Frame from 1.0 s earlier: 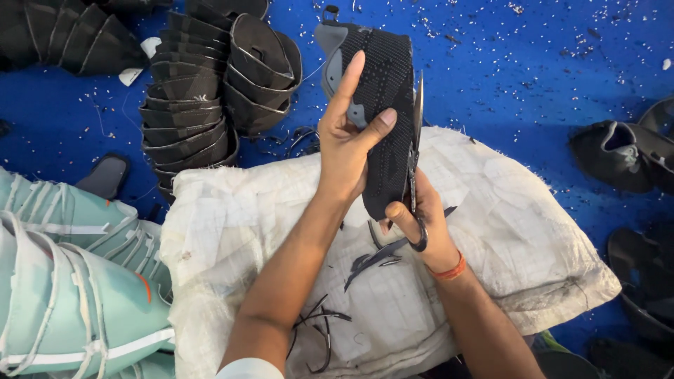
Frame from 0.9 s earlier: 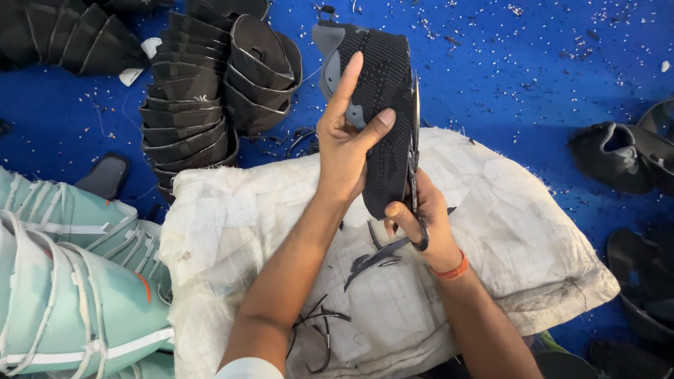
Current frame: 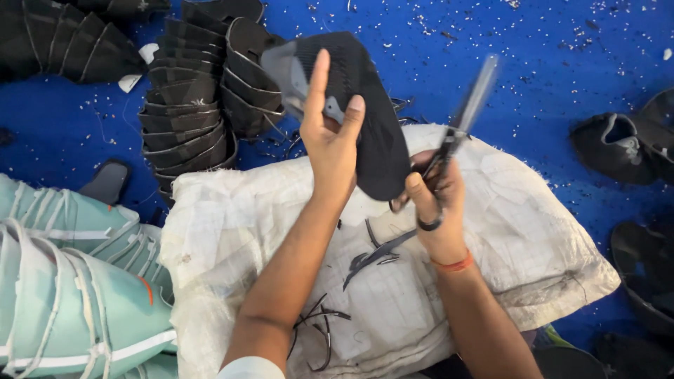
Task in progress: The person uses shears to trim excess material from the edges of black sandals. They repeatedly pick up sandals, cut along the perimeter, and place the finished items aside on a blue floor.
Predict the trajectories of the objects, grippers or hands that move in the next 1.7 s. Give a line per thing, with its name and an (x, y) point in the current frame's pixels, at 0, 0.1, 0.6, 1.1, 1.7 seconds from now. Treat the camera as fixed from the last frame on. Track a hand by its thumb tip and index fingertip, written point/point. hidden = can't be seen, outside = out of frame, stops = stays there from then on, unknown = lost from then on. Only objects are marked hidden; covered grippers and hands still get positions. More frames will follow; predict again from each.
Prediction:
black and grey shoe upper: (353, 108) (358, 112) (401, 125) (382, 104) (369, 104)
large black-handled shears: (448, 147) (468, 152) (471, 144) (435, 152) (440, 156)
left hand: (369, 99)/(333, 58) (366, 101)/(326, 58) (432, 154)/(430, 100) (409, 139)/(401, 87) (400, 147)/(403, 96)
right hand: (404, 177)/(414, 163) (401, 178)/(421, 154) (438, 166)/(442, 149) (415, 192)/(402, 161) (413, 198)/(411, 181)

